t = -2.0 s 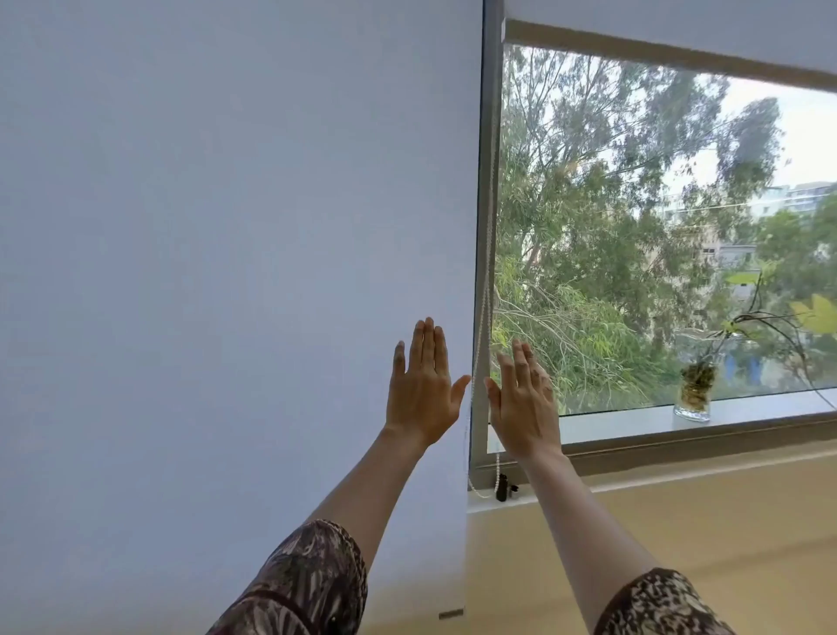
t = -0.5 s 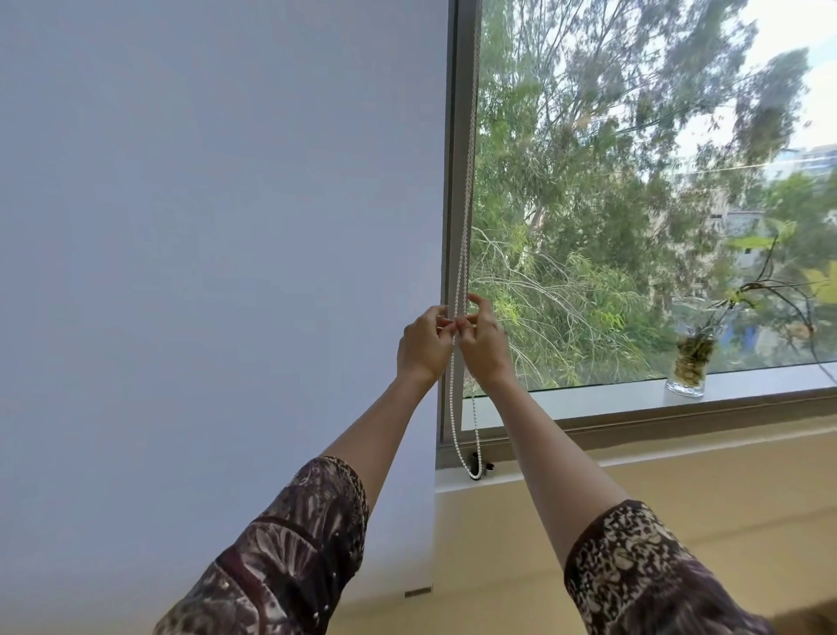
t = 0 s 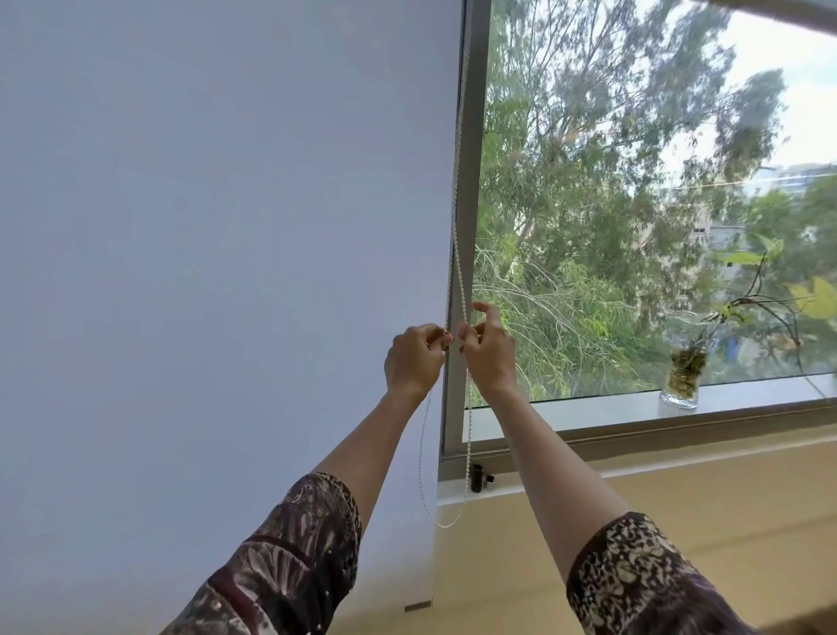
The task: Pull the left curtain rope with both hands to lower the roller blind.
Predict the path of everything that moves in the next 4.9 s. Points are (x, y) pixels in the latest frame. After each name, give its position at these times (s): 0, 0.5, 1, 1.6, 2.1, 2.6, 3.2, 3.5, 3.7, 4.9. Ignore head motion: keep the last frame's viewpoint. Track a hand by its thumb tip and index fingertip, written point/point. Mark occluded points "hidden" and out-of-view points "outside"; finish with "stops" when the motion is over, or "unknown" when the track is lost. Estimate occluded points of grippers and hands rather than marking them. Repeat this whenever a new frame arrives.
white beaded blind cord: (462, 295) (432, 279) (403, 284) (440, 290) (438, 285) (431, 285) (431, 293) (433, 290) (429, 292) (439, 290)
left hand: (442, 337)/(449, 341) (417, 357)/(430, 362) (390, 339)/(399, 339) (429, 319)/(428, 317) (426, 331)/(440, 332) (421, 335)/(433, 338) (420, 338)/(435, 340) (418, 376)/(433, 380) (414, 406)/(427, 412) (424, 461)/(431, 457)
right hand: (467, 325)/(472, 308) (446, 289)/(438, 290) (447, 305)/(439, 312) (454, 312)/(449, 320) (455, 308)/(449, 317) (468, 294)/(461, 306) (465, 294)/(463, 291) (449, 285)/(453, 281) (449, 292)/(461, 282) (439, 314)/(429, 319)

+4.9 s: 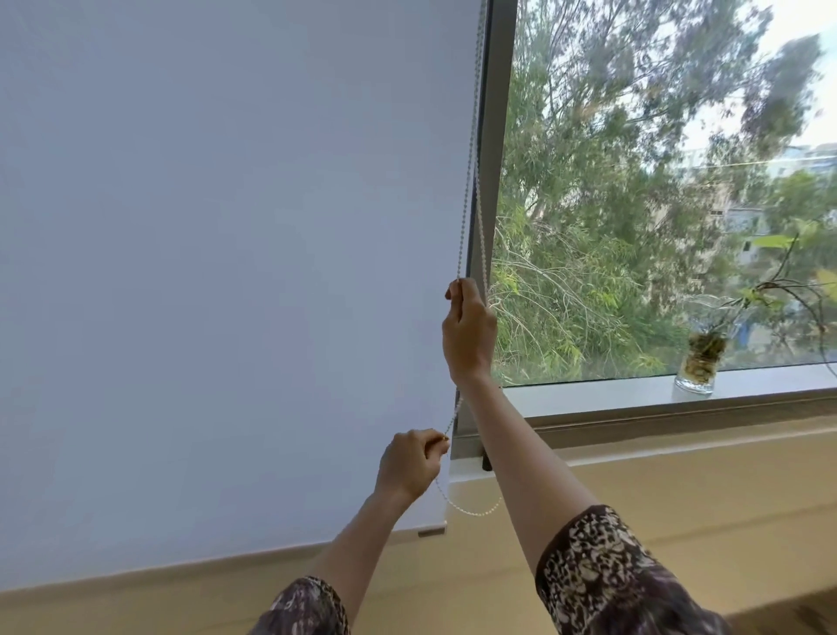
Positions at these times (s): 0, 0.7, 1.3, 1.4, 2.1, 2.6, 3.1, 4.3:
white beaded blind cord: (460, 268) (453, 267) (458, 274) (458, 276) (452, 260) (456, 255) (462, 274) (443, 253)
white roller blind: (233, 281) (235, 263) (251, 255) (247, 253) (256, 238) (256, 229) (253, 216) (245, 177)
left hand: (441, 440)/(447, 437) (441, 312)/(449, 314) (451, 314)/(461, 317) (450, 338)/(461, 344) (432, 395)/(447, 400) (437, 424)/(446, 429) (433, 344)/(444, 344) (435, 387)/(447, 390)
right hand: (461, 293)/(450, 298) (449, 367)/(443, 376) (452, 419)/(444, 424) (451, 435)/(443, 443) (448, 270)/(435, 270) (455, 287)/(440, 297) (455, 350)/(443, 359) (450, 265)/(434, 272)

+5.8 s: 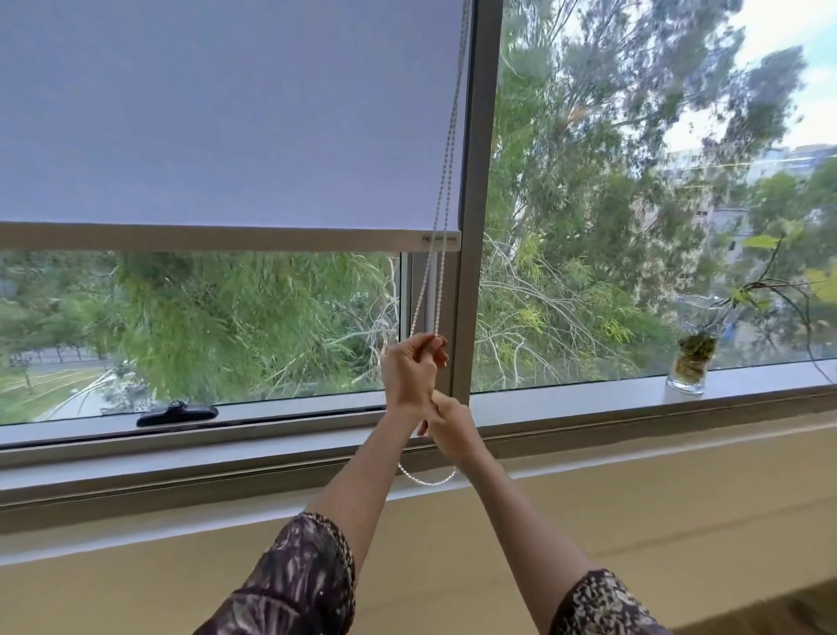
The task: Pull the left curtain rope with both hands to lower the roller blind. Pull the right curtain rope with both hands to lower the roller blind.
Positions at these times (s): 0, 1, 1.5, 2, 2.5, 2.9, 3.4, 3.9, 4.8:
white beaded blind cord: (434, 268) (447, 253) (454, 239) (426, 237) (525, 210) (636, 144) outside outside outside
white roller blind: (233, 124) (217, 84) outside outside hidden hidden hidden hidden hidden
left hand: (434, 343)/(442, 344) (443, 391)/(453, 385) (445, 271)/(449, 271) (429, 342)/(434, 339) (492, 523)/(514, 522) (485, 582)/(517, 523) (414, 429)/(518, 430) (365, 633)/outside (407, 485)/(477, 481)
right hand: (428, 404)/(417, 418) (446, 283)/(434, 291) (439, 345)/(428, 359) (432, 401)/(415, 420) (533, 265)/(485, 269) (589, 408)/(552, 463) outside (516, 296)/(382, 368) (552, 443)/(463, 461)

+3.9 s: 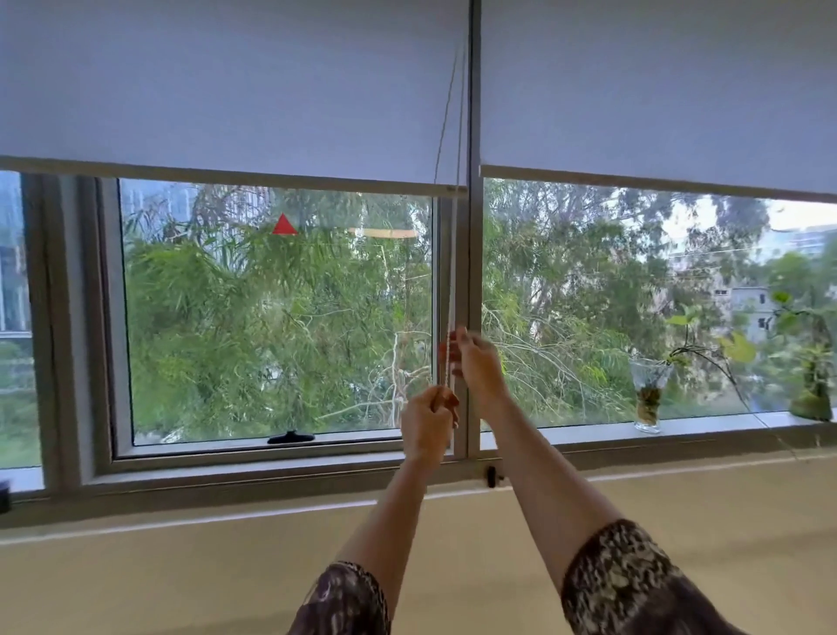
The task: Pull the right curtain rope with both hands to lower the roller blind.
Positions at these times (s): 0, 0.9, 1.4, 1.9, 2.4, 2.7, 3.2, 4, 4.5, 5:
white beaded blind cord: (452, 288) (471, 288) (459, 299) (450, 299) (473, 299) (471, 306) (459, 310) (470, 303) (467, 292) (459, 270)
white roller blind: (235, 92) (239, 80) (264, 80) (241, 66) (241, 67) (327, 67) (430, 66) (429, 41) (428, 25) outside
left hand: (438, 406)/(459, 405) (447, 360)/(458, 364) (453, 352)/(457, 347) (446, 406)/(454, 398) (467, 450)/(476, 452) (446, 399)/(456, 405) (459, 363)/(464, 358) (464, 449)/(480, 445) (454, 334)/(464, 341) (461, 328)/(472, 318)
right hand: (460, 332)/(442, 344) (470, 358)/(456, 363) (452, 419)/(441, 434) (465, 343)/(447, 357) (473, 331)/(455, 336) (470, 370)/(455, 378) (456, 425)/(442, 434) (470, 336)/(453, 342) (465, 358)/(449, 363) (454, 378)/(444, 393)

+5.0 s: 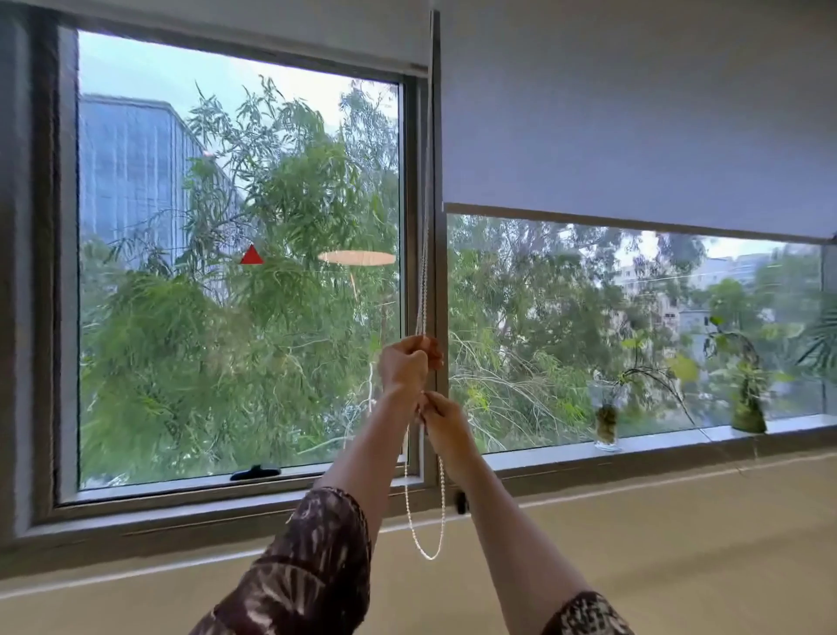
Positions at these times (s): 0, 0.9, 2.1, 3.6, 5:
white beaded blind cord: (422, 301) (427, 288) (410, 279) (421, 263) (424, 277)
white roller blind: (255, 29) outside outside outside outside
left hand: (426, 354)/(436, 346) (419, 473)/(445, 462) (397, 442)/(410, 429) (420, 307)/(427, 295) (417, 369)/(432, 356)
right hand: (420, 402)/(411, 417) (424, 378)/(410, 391) (410, 454)/(399, 468) (430, 366)/(412, 374) (426, 301)/(410, 308)

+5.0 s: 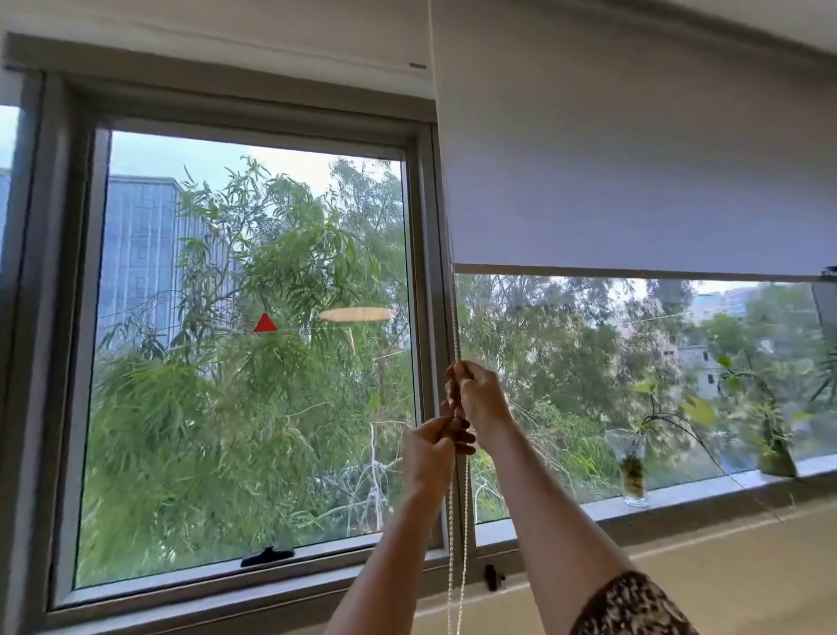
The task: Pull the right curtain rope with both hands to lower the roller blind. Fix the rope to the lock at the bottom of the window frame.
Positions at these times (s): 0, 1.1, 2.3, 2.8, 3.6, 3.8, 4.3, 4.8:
white beaded blind cord: (455, 347) (470, 407) (451, 443) (460, 463) (446, 479) (443, 480) (442, 483) (449, 476)
small black cord lock clip: (502, 577) hidden hidden hidden (502, 585) (501, 582) (505, 567) (462, 559)
left hand: (453, 440)/(469, 426) (494, 543)/(502, 542) (461, 561)/(465, 558) (467, 563)/(469, 556) (464, 556)/(463, 554) (462, 564)/(460, 559) (462, 563)/(460, 562) (460, 571)/(461, 569)
right hand: (459, 371)/(444, 379) (485, 502)/(480, 514) (457, 535)/(452, 538) (459, 539)/(456, 540) (503, 583)/(501, 577) (504, 581)/(502, 577) (498, 561)/(499, 558) (462, 556)/(458, 547)

